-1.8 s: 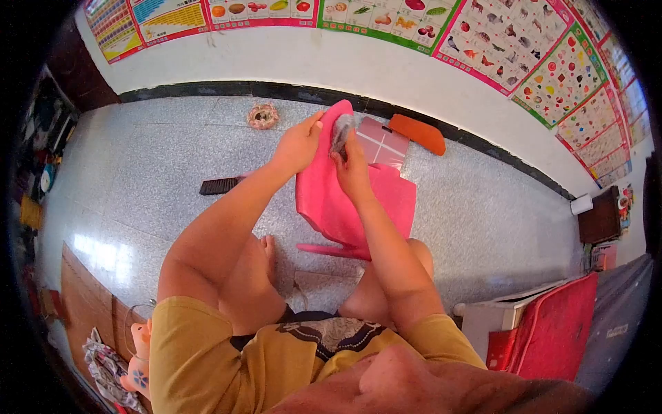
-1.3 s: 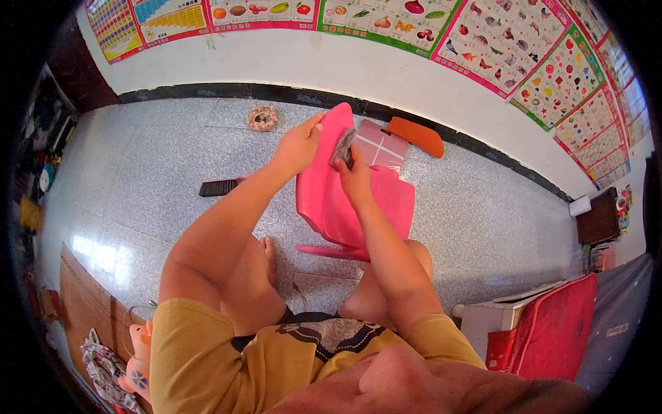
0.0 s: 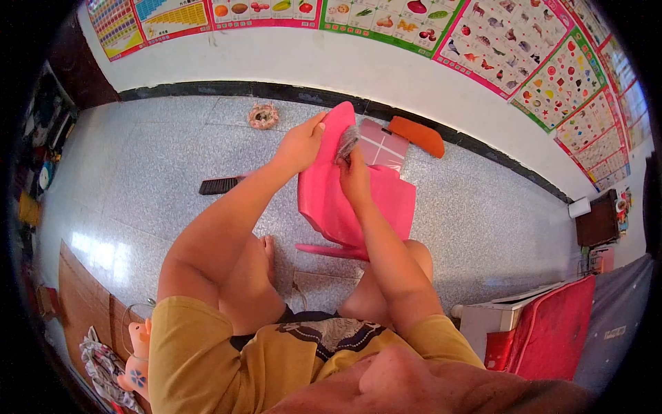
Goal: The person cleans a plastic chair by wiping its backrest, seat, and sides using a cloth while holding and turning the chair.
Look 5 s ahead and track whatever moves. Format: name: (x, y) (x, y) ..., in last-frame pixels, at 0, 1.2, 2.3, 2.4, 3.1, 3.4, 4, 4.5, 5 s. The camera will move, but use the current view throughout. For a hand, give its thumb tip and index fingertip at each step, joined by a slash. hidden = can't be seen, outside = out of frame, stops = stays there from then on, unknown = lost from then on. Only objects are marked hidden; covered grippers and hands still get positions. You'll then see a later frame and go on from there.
gray cleaning cloth: (346, 143) (350, 165) (338, 177) (337, 179) (335, 185) (336, 181) (365, 191) (321, 227) (349, 210)
left hand: (322, 124)/(322, 114) (322, 124)/(322, 113) (322, 124)/(323, 113) (322, 124)/(322, 114) (323, 124)/(323, 113) (323, 125)/(322, 114) (319, 128)/(317, 104) (308, 135)/(307, 107) (308, 133)/(309, 106)
right hand: (340, 159)/(348, 140) (350, 175)/(352, 162) (342, 185)/(345, 175) (340, 190)/(342, 180) (338, 193)/(342, 184) (338, 192)/(343, 183) (371, 196)/(370, 191) (332, 235)/(328, 228) (357, 218)/(355, 210)

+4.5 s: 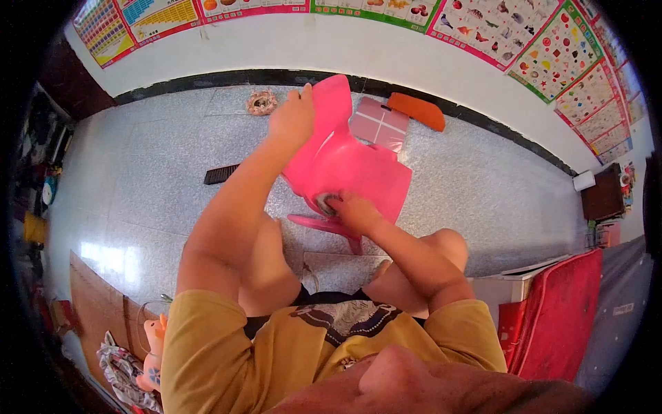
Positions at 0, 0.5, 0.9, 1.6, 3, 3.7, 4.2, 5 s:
gray cleaning cloth: (327, 203) (354, 185) (371, 169) (373, 173) (380, 169) (376, 170) (338, 194) (345, 189)
left hand: (308, 113)/(305, 86) (308, 111)/(306, 85) (313, 99)/(314, 76) (326, 218)/(324, 215) (350, 227)/(335, 208) (350, 228)/(336, 210) (349, 224)/(335, 208) (352, 224)/(340, 199)
right hand: (339, 210)/(334, 204) (362, 193)/(360, 185) (376, 177)/(375, 171) (382, 179)/(380, 176) (388, 180)/(386, 168) (384, 179)/(382, 170) (351, 202)/(346, 197) (359, 194)/(352, 188)

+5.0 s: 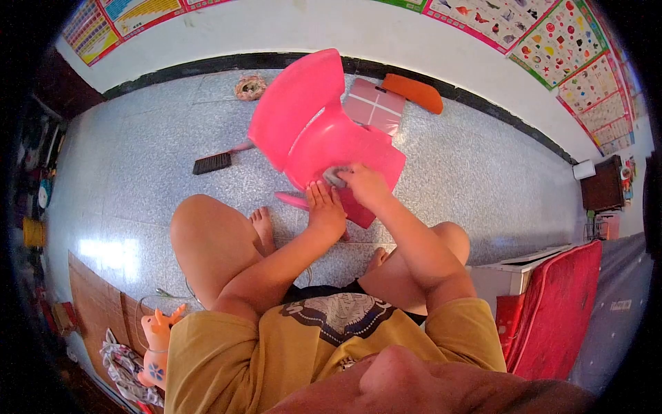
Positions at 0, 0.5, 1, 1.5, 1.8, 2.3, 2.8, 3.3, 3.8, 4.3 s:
gray cleaning cloth: (335, 176) (351, 163) (370, 152) (334, 174) (371, 148) (332, 170) (344, 162) (369, 150) (333, 174) (344, 169)
right hand: (350, 181)/(343, 175) (361, 175)/(353, 165) (376, 159)/(373, 151) (344, 184)/(336, 175) (381, 155)/(378, 149) (347, 178)/(338, 170) (349, 173)/(346, 168) (381, 157)/(376, 150) (349, 179)/(342, 172) (354, 182)/(350, 168)

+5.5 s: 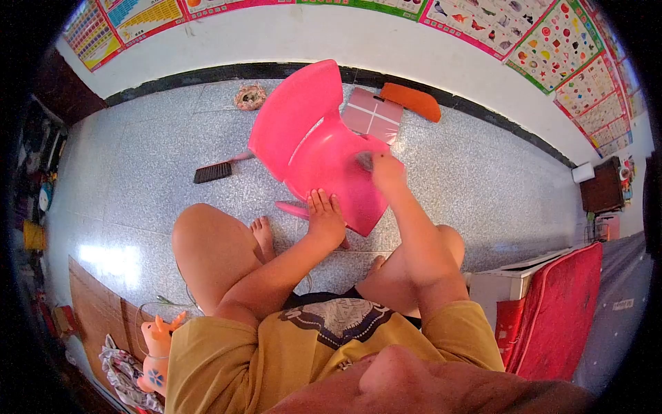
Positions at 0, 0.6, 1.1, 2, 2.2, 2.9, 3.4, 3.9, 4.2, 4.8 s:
gray cleaning cloth: (365, 160) (335, 182) (340, 179) (329, 187) (359, 160) (346, 167) (331, 185) (366, 159) (329, 188) (344, 180)
right hand: (377, 165)/(376, 159) (351, 185)/(348, 180) (352, 187)/(350, 178) (341, 195)/(335, 185) (370, 169)/(369, 159) (358, 175)/(356, 165) (343, 197)/(339, 185) (374, 172)/(378, 162) (341, 197)/(338, 186) (356, 192)/(352, 180)

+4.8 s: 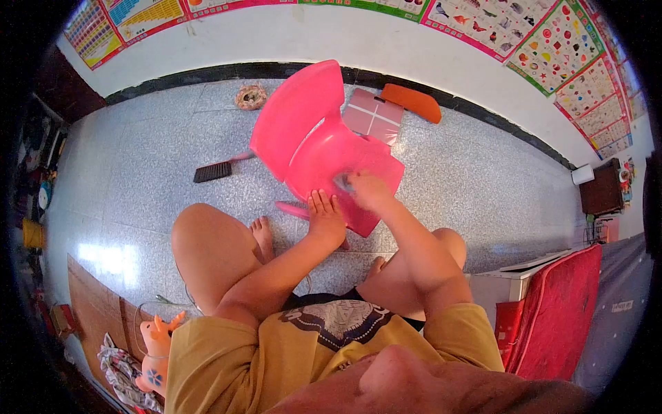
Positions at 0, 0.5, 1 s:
gray cleaning cloth: (344, 181) (371, 161) (341, 181)
right hand: (356, 193)/(353, 181) (380, 165)/(382, 160) (352, 188)/(351, 178)

